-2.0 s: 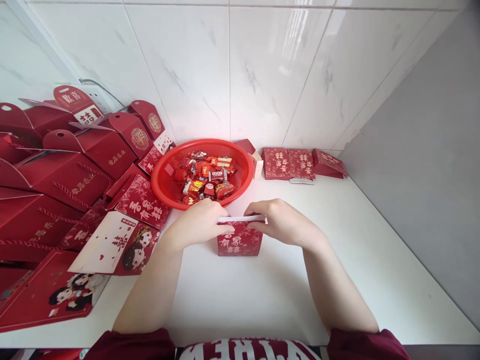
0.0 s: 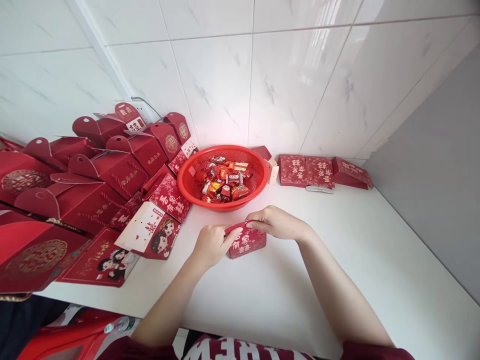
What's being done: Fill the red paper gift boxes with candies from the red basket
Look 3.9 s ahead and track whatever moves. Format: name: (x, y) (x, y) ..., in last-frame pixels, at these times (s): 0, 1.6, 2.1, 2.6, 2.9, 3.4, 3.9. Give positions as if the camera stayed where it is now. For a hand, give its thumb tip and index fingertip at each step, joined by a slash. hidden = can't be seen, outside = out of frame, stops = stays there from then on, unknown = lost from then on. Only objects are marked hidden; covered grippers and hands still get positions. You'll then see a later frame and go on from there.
red floral paper gift box: (246, 240) (130, 272) (132, 268) (133, 264) (133, 262) (138, 250) (138, 250)
red plastic candy basket: (223, 177) (222, 178) (231, 181) (238, 181) (237, 180) (236, 178) (234, 173)
left hand: (239, 228)/(229, 245) (107, 279)/(103, 282) unknown
right hand: (250, 224)/(254, 234) (243, 209)/(236, 200) (244, 211)/(241, 205) (245, 218)/(240, 212) (241, 216)/(236, 209) (243, 212)/(239, 209) (311, 180)/(308, 180)

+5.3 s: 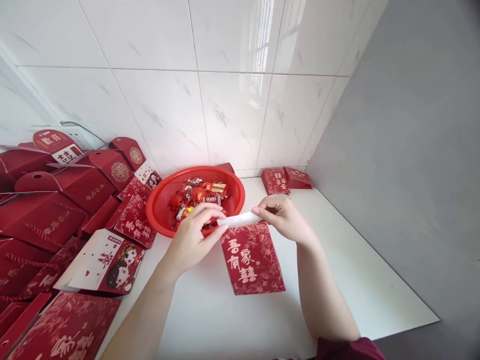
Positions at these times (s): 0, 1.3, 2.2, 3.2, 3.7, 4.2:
red floral paper gift box: (251, 256) (225, 261) (221, 261) (212, 261) (207, 261) hidden
left hand: (225, 226)/(228, 225) (223, 243)/(218, 254) (206, 261)/(220, 239) unknown
right hand: (255, 210)/(260, 220) (236, 249)/(230, 250) (246, 246)/(228, 244) unknown

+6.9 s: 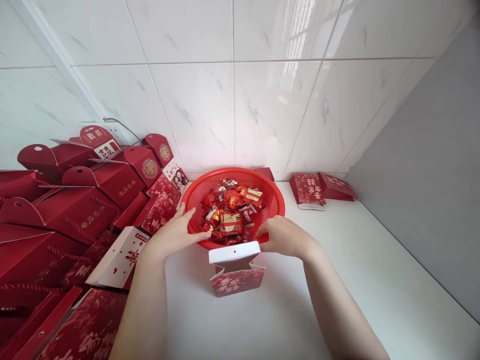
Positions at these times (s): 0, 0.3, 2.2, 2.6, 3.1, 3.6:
red plastic candy basket: (233, 207) (231, 207) (241, 208) stops
red and cream cartoon gift box: (265, 174) (268, 175) (362, 213) stops
left hand: (210, 236)/(199, 210) (205, 248)/(202, 237) (220, 245)/(213, 240) stops

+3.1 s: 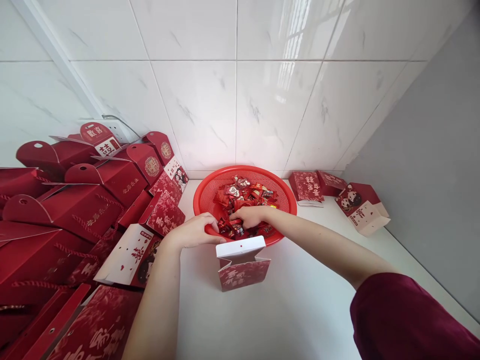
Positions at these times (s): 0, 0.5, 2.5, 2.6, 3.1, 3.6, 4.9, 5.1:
red plastic candy basket: (245, 206) (245, 205) (243, 204) (244, 204) (243, 205) (244, 205) (256, 209) (256, 209)
left hand: (226, 241)/(217, 235) (227, 242)/(218, 234) (227, 240)/(217, 234) (226, 240)/(217, 234) (226, 240)/(216, 234) (225, 240)/(217, 233) (254, 241)/(248, 236) (258, 244)/(250, 238)
right hand: (244, 228)/(231, 228) (241, 244)/(227, 232) (235, 183)/(240, 194) (234, 182)/(239, 195) (240, 183)/(242, 185) (258, 206)/(252, 200) (264, 226)/(259, 219) (254, 239)/(253, 228)

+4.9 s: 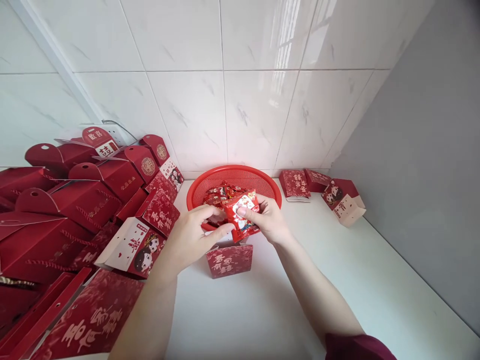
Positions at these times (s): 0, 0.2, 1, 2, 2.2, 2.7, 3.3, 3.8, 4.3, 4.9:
large red snack packet: (242, 214) (236, 213) (233, 216) (258, 204) (252, 204) (231, 223) (229, 246) (233, 242) (235, 250) (235, 250)
left hand: (232, 224)/(228, 222) (235, 226)/(231, 224) (229, 225)/(213, 230) (229, 256)/(235, 240) (228, 235)/(231, 246) (225, 260)/(232, 236) (225, 261)/(226, 245) (225, 262)/(235, 239) (221, 253)/(230, 246) (220, 254)/(229, 245)
right hand: (239, 211)/(237, 207) (230, 221)/(231, 213) (226, 224)/(223, 219) (255, 196)/(253, 194) (250, 206)/(248, 195) (240, 232)/(232, 223) (236, 246)/(230, 248) (242, 240)/(232, 240) (256, 209)/(249, 214) (234, 188)/(236, 186)

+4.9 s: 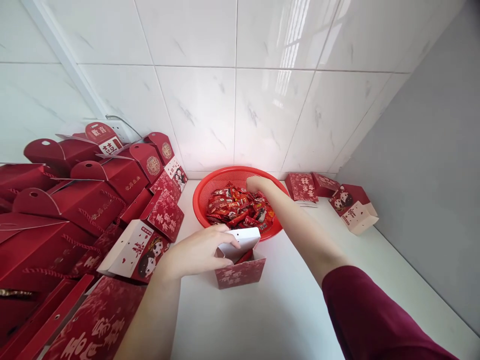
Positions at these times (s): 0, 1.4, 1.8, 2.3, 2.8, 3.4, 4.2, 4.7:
red floral paper gift box: (240, 262) (239, 265) (240, 266) (241, 268) (245, 268) (248, 274) (247, 270) (213, 225)
small pinkish-red candy packet: hidden (247, 196) (259, 215) hidden hidden hidden hidden hidden
left hand: (234, 263)/(242, 253) (230, 258)/(240, 252) (227, 256)/(235, 246) (228, 259)/(237, 244) (238, 256)/(238, 254) (246, 264)/(246, 251) (240, 258)/(242, 254) unknown
right hand: (242, 190)/(243, 188) (247, 201)/(239, 197) (261, 229)/(259, 214) (252, 248)/(240, 244) (264, 263)/(255, 225) (264, 266)/(254, 261) (371, 194)/(363, 185) (285, 219)/(277, 217)

